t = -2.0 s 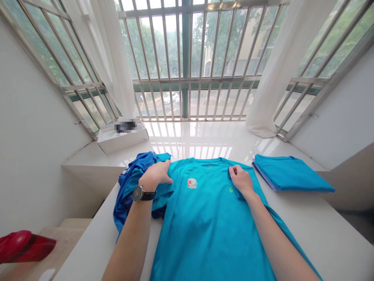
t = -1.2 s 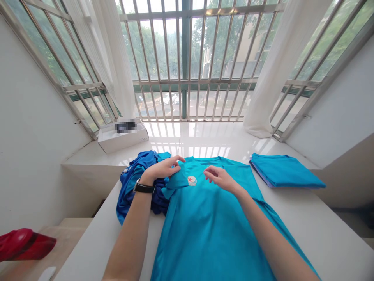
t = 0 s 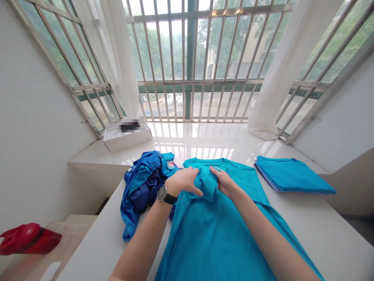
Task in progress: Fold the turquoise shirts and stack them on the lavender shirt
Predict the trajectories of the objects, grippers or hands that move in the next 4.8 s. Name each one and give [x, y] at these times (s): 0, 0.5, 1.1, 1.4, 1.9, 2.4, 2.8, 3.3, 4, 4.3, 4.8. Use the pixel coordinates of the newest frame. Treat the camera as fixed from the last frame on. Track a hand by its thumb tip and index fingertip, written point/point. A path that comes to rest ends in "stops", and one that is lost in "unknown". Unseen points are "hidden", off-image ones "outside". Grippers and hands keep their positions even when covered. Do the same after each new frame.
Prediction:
left hand: [202, 196]/[200, 175] [195, 184]/[197, 162] [193, 187]/[196, 176] [192, 189]/[198, 176] [201, 181]/[199, 177] [199, 169]/[199, 165] [198, 164]/[196, 172] [193, 163]/[192, 164] [207, 201]/[201, 183] [196, 202]/[198, 183] [188, 189]/[194, 184]
right hand: [208, 167]/[208, 170] [212, 163]/[208, 167] [205, 172]/[206, 171] [209, 166]/[208, 169] [205, 169]/[203, 172] [208, 168]/[199, 167] [209, 167]/[202, 168] [206, 169]/[204, 169] [206, 172]/[207, 173] [205, 172]/[207, 177] [206, 180]/[207, 174]

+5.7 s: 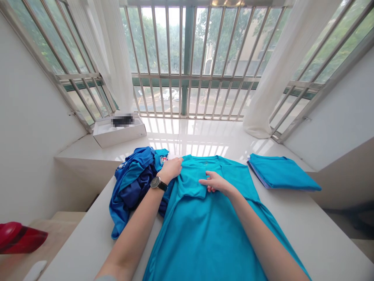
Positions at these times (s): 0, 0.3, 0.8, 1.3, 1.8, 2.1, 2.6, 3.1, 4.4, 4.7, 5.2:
turquoise T-shirt with chest logos: [212, 220] [212, 220] [212, 219] [212, 218] [212, 223] [217, 222] [219, 224] [223, 227] [212, 211] stops
left hand: [181, 166]/[183, 161] [178, 160]/[179, 159] [176, 163]/[180, 163] [179, 157]/[184, 150] [184, 178]/[181, 176] [179, 227]/[177, 218] [149, 269]/[156, 254] outside/[174, 267] [185, 160]/[182, 160] [181, 159]/[180, 160] [185, 158]/[184, 157]
right hand: [197, 181]/[202, 177] [198, 179]/[204, 179] [202, 177]/[204, 177] [207, 179]/[209, 178] [207, 176]/[208, 176] [203, 180]/[206, 176] [200, 182]/[204, 179] [206, 189]/[213, 184] [204, 173]/[206, 172] [202, 173]/[204, 172] [220, 169]/[224, 170]

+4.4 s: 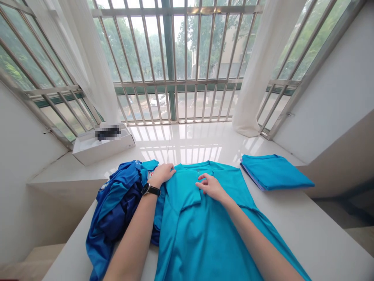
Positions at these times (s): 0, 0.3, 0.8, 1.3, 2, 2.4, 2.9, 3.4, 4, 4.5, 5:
turquoise T-shirt with chest logos: [209, 226] [209, 225] [210, 225] [210, 226] [210, 228] [209, 226] [210, 226] [212, 223] [212, 222] [214, 227] [217, 253]
left hand: [176, 170]/[173, 171] [172, 170]/[171, 171] [175, 169]/[174, 167] [183, 171]/[183, 170] [191, 176]/[191, 176] [188, 175]/[187, 174] [185, 174]/[183, 172] [177, 175]/[173, 168] [178, 171]/[176, 169] [183, 169]/[181, 160] [174, 225]/[173, 213]
right hand: [197, 183]/[199, 182] [195, 184]/[197, 181] [214, 176]/[217, 177] [220, 173]/[220, 177] [209, 171]/[209, 175] [212, 174]/[210, 175] [213, 176]/[210, 173] [221, 172]/[220, 162] [226, 167]/[231, 167] [227, 170]/[227, 161] [203, 202]/[203, 197]

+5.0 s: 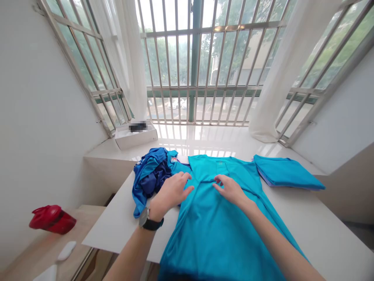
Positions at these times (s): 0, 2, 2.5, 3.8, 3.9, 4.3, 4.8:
turquoise T-shirt with chest logos: [222, 215] [232, 223] [232, 221] [226, 200] stops
right hand: [214, 184]/[214, 181] [195, 185]/[197, 183] [199, 189]/[203, 185] [214, 157]/[215, 158] [214, 156]/[216, 157] [214, 157]/[216, 154] [214, 161]/[215, 158]

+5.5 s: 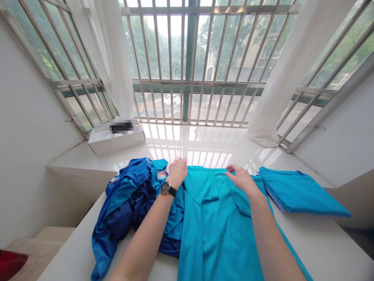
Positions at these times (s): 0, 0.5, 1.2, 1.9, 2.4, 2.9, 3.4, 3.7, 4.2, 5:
left hand: [186, 165]/[185, 163] [229, 183]/[224, 180] [234, 188]/[230, 180] [236, 184]/[233, 171] [235, 171]/[234, 175] [230, 175]/[226, 177] [230, 176]/[226, 178] [228, 179]/[226, 181] [226, 176]/[224, 177] [227, 177]/[224, 178]
right hand: [226, 172]/[226, 170] [248, 181]/[243, 176] [248, 189]/[244, 182] [252, 182]/[251, 182] [254, 179]/[253, 178] [253, 174]/[252, 176] [252, 175]/[252, 177] [253, 177]/[253, 180] [250, 177]/[249, 176] [246, 176]/[246, 176]

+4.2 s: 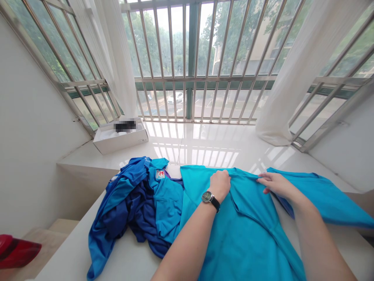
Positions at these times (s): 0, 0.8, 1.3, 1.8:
left hand: [229, 177]/[227, 178] [230, 178]/[227, 179] [230, 185]/[228, 183] [232, 184]/[229, 187]

